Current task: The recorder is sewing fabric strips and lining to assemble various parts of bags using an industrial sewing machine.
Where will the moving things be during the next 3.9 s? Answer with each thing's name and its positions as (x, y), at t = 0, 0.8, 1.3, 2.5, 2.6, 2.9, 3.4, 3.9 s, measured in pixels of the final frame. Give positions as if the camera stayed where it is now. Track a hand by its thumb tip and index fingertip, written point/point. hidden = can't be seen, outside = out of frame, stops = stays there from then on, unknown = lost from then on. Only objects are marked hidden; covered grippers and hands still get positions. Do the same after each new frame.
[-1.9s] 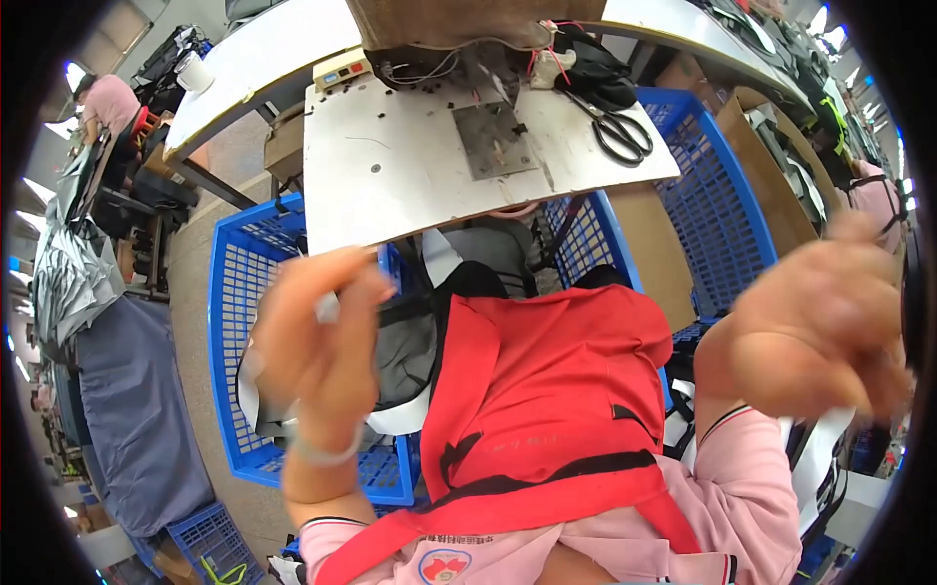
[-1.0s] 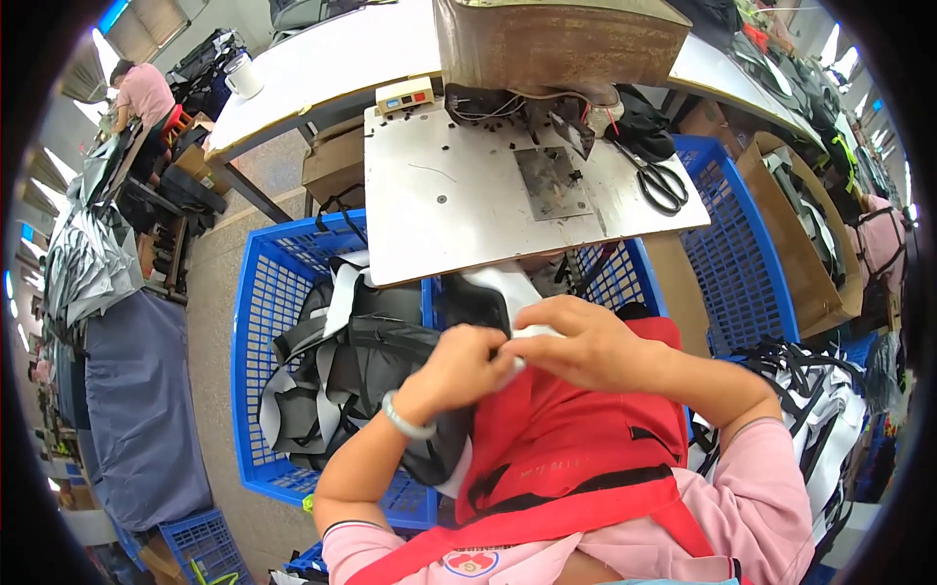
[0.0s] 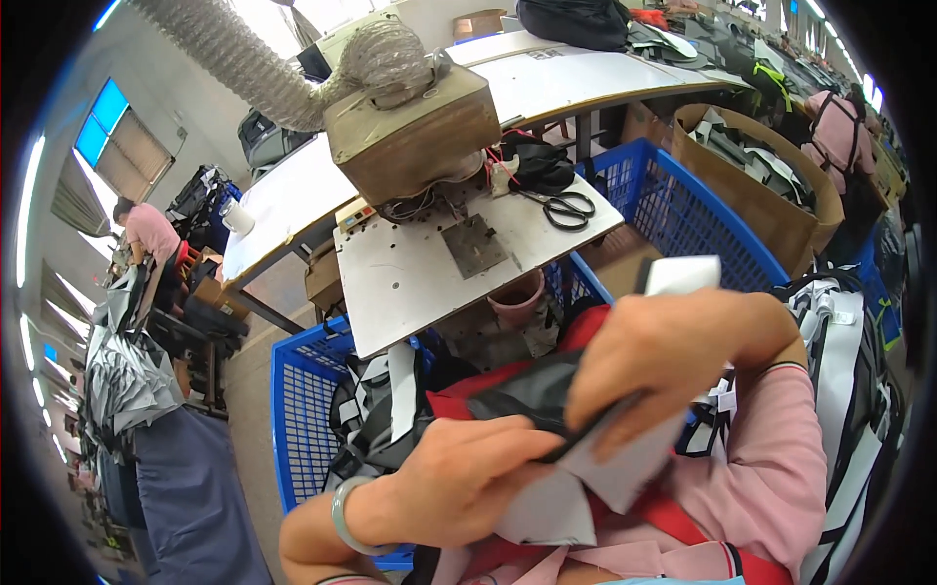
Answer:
gray bag panel with white strips: (644, 424) (582, 296) (567, 295) (614, 378) (617, 379) (612, 375) (640, 348) (610, 246)
gray bag panel with mesh and white strips: (527, 468) (457, 327) (449, 319) (504, 395) (508, 397) (508, 395) (531, 352) (552, 332)
gray bag panel with black trim and white strips: hidden hidden hidden hidden hidden (377, 421) (415, 422) (477, 387)
left hand: (534, 471)/(546, 448) (473, 257)/(476, 256) (462, 246)/(466, 247) (494, 319)/(509, 318) (473, 336)/(484, 328) (439, 360)/(449, 352) (448, 409)/(446, 403) (491, 316)/(486, 322)
right hand: (613, 456)/(588, 425) (508, 249)/(512, 248) (490, 240)/(495, 243) (555, 389)/(551, 373) (562, 381)/(558, 366) (564, 366)/(559, 355) (628, 280)/(633, 285) (547, 335)/(538, 319)

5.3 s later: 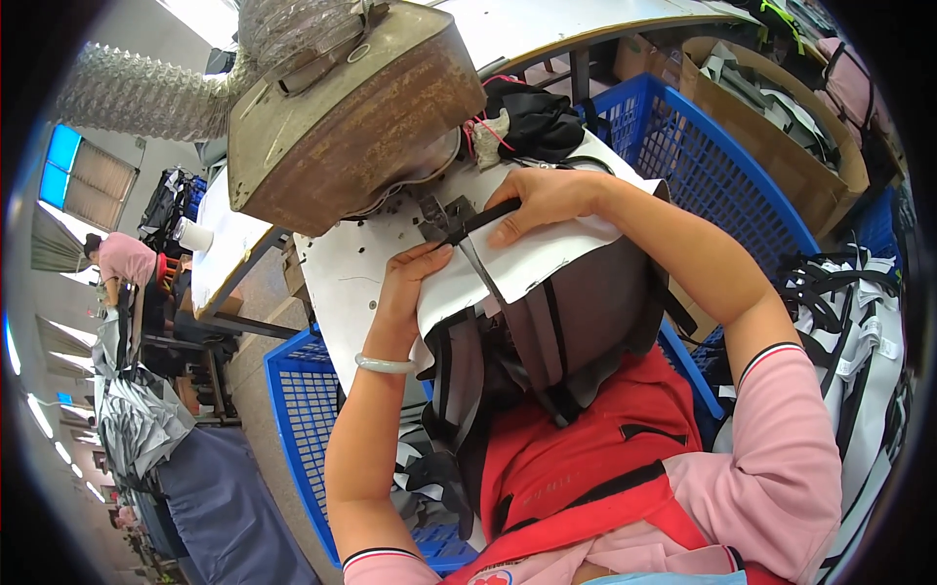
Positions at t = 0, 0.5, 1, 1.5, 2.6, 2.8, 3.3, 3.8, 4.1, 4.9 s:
gray bag panel with mesh and white strips: (571, 300) (570, 293) (586, 284) (759, 183) (761, 116) stops
gray bag panel with black trim and white strips: (461, 336) (453, 323) (411, 308) (504, 466) (525, 381) (519, 392) (577, 363) (633, 391) (636, 357) (631, 335)
gray bag panel with mesh and white strips: hidden hidden hidden hidden (411, 479) (433, 490) (445, 484) (474, 493) (456, 414) (489, 434)
left hand: (448, 249)/(455, 248) (440, 237)/(451, 232) (397, 263)/(404, 254) (564, 450)/(568, 436) (493, 425)/(493, 416) (442, 459)/(433, 453) (442, 431)/(442, 419) (512, 370)/(517, 356) (481, 318)/(489, 310) (502, 370)/(500, 353)
right hand: (495, 248)/(491, 235) (484, 230)/(484, 224) (526, 219)/(522, 198) (785, 61)/(786, 56) (592, 349)/(587, 343) (597, 348)/(593, 344) (695, 281)/(705, 280) (547, 364)/(544, 332) (520, 306)/(514, 296) (546, 348)/(528, 335)

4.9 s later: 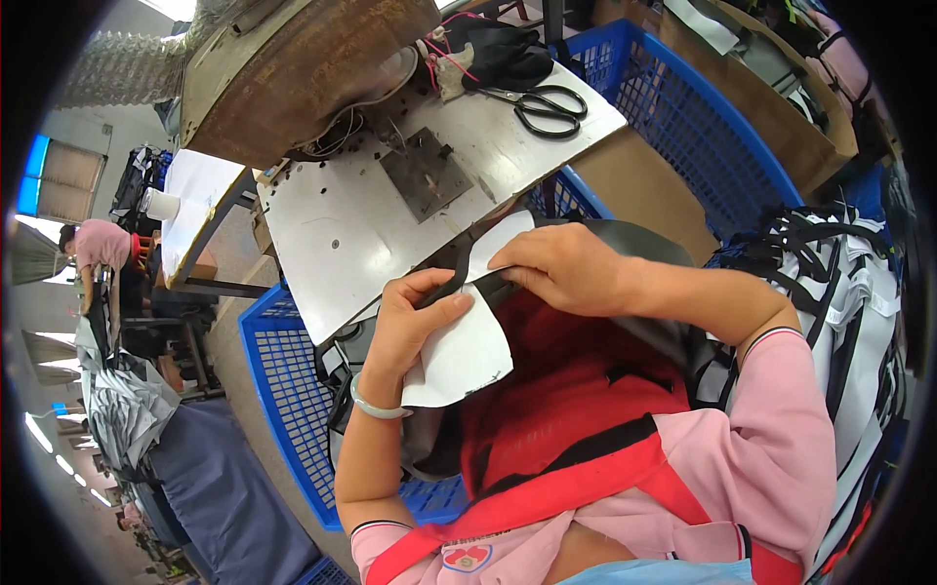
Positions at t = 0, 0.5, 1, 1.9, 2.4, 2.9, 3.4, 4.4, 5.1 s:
black-handled scissors: (539, 107) (539, 107) (539, 107) (539, 107) (539, 107) (535, 108) (533, 230) (521, 317) (506, 319)
gray bag panel with black trim and white strips: (608, 263) (613, 266) (610, 245) (580, 244) (577, 244) (575, 257) (553, 267) (546, 241) (533, 245)
gray bag panel with mesh and white strips: (454, 366) (445, 387) (467, 400) (471, 381) (472, 382) (467, 379) (460, 371) (450, 374) (440, 379)
left hand: (468, 300)/(467, 282) (463, 316)/(464, 301) (473, 333)/(478, 325) (477, 329)/(477, 325) (482, 322)/(483, 320) (468, 323)/(470, 315) (454, 314)/(457, 306) (448, 320)/(452, 318) (442, 321)/(445, 324)
right hand: (514, 274)/(494, 260) (504, 289)/(499, 283) (496, 296)/(490, 289) (504, 311)/(516, 301) (499, 305)/(507, 297) (551, 115)/(543, 101) (563, 255)/(538, 235) (527, 346)/(539, 330) (517, 342)/(516, 335)

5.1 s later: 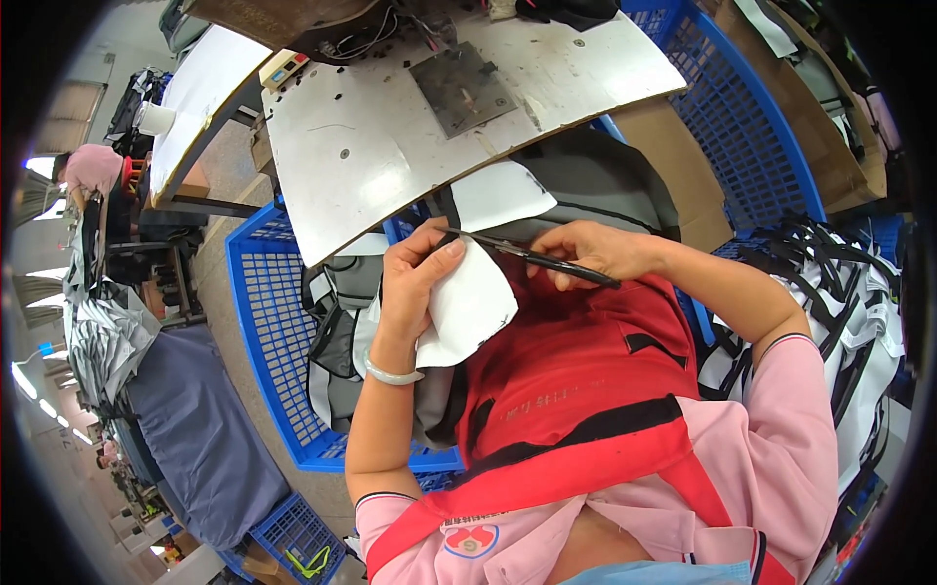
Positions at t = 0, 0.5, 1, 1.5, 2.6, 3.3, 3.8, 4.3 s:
black-handled scissors: (539, 259) (538, 259) (537, 260) (537, 256) (555, 252) (591, 52) stops
gray bag panel with black trim and white strips: (578, 183) (577, 186) (574, 188) (577, 186) (583, 184) (641, 316) (639, 230) (614, 218)
gray bag panel with mesh and white strips: (460, 319) (460, 319) (456, 324) (457, 318) (466, 317) (470, 457) (434, 272) (420, 251)
left hand: (461, 252)/(463, 256) (466, 249)/(456, 251) (470, 256)/(468, 256) (472, 252)/(473, 249) (478, 254)/(476, 253) (500, 392)/(498, 368) (447, 185)/(448, 182) (423, 144)/(427, 137)
right hand: (547, 287)/(541, 279) (549, 296)/(535, 271) (548, 302)/(527, 258) (551, 297)/(532, 252) (578, 287)/(563, 262) (561, 329)/(486, 278) (529, 100)/(508, 80) (497, 69)/(482, 59)

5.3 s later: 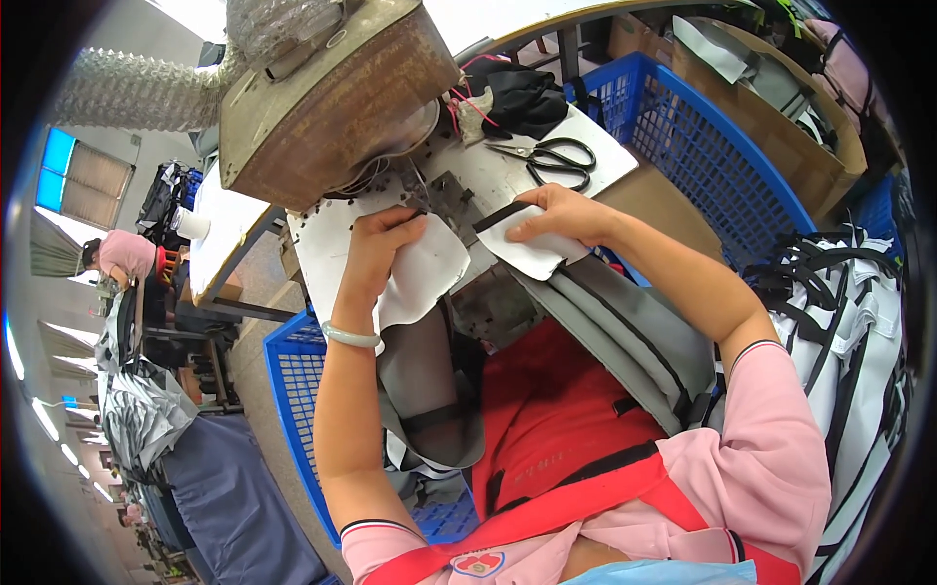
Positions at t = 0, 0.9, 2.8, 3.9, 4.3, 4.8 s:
gray bag panel with black trim and white strips: (615, 322) (625, 319) (638, 295) (705, 303) (648, 311) (640, 279)
gray bag panel with mesh and white strips: (425, 322) (461, 368) (476, 390) (565, 321) (555, 344) (517, 303)
dark mesh bag panel with white flap: hidden hidden (379, 438) (397, 516) (423, 500) (421, 396)
left hand: (423, 222)/(426, 221) (487, 301)/(490, 295) (427, 423)/(427, 417) (483, 403)/(467, 423) (498, 387)/(524, 354) (448, 287)/(455, 279)
right hand: (510, 232)/(502, 226) (515, 396)/(473, 385) (536, 375)/(500, 341) (593, 328)/(570, 267) (563, 367)/(577, 311) (510, 266)/(524, 256)

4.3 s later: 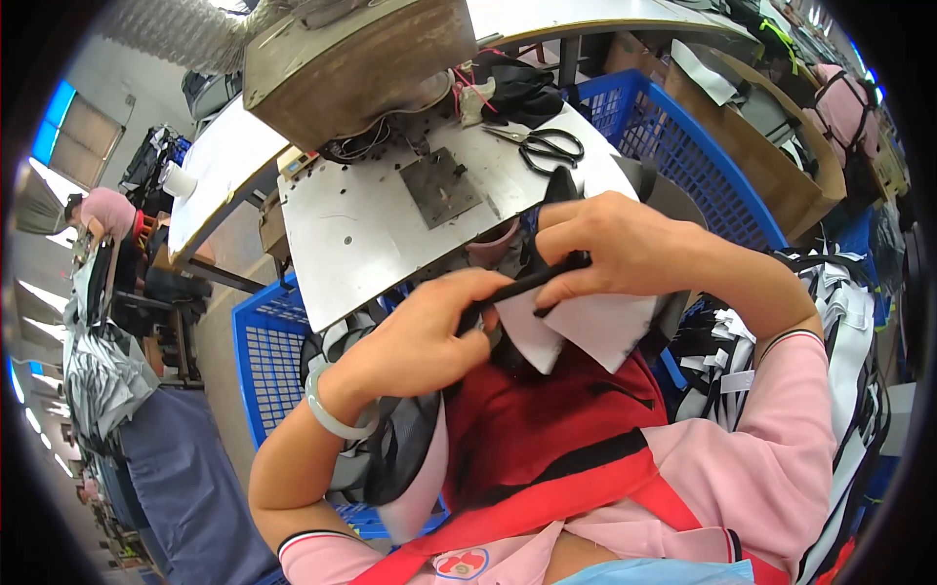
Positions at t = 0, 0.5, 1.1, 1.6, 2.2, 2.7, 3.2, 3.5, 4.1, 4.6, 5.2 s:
black-handled scissors: (542, 146) (542, 146) (542, 146) (542, 146) (542, 146) (542, 146) (542, 146) (532, 141) (516, 124) stops
gray bag panel with black trim and white strips: (622, 300) (616, 271) (605, 249) (594, 242) (640, 285) (715, 135) (782, 129) stops
gray bag panel with mesh and white strips: (530, 325) (493, 285) (477, 252) (476, 244) (518, 313) (678, 124) (773, 121) stops
dark mesh bag panel with white flap: (403, 446) (400, 350) (400, 308) (394, 298) (395, 343) (469, 369) (474, 361) (475, 381) (450, 415) (473, 379) (551, 288)
left hand: (486, 330)/(513, 301) (438, 244)/(444, 239) (424, 190)/(428, 189) (418, 179)/(422, 177) (395, 237)/(401, 238) (489, 315)/(490, 308) (496, 305)/(493, 297) (502, 308)/(500, 299) (489, 290)/(499, 292) (392, 383)/(391, 365) (488, 363)/(475, 372)
right hand: (552, 310)/(566, 259) (501, 225)/(514, 222) (476, 173)/(495, 176) (465, 162)/(481, 166) (588, 284)/(569, 256) (808, 88)/(815, 83) (729, 161)/(723, 155) (556, 170)/(543, 149) (517, 379)/(497, 382) (555, 305)/(535, 305) (587, 211)/(556, 184)

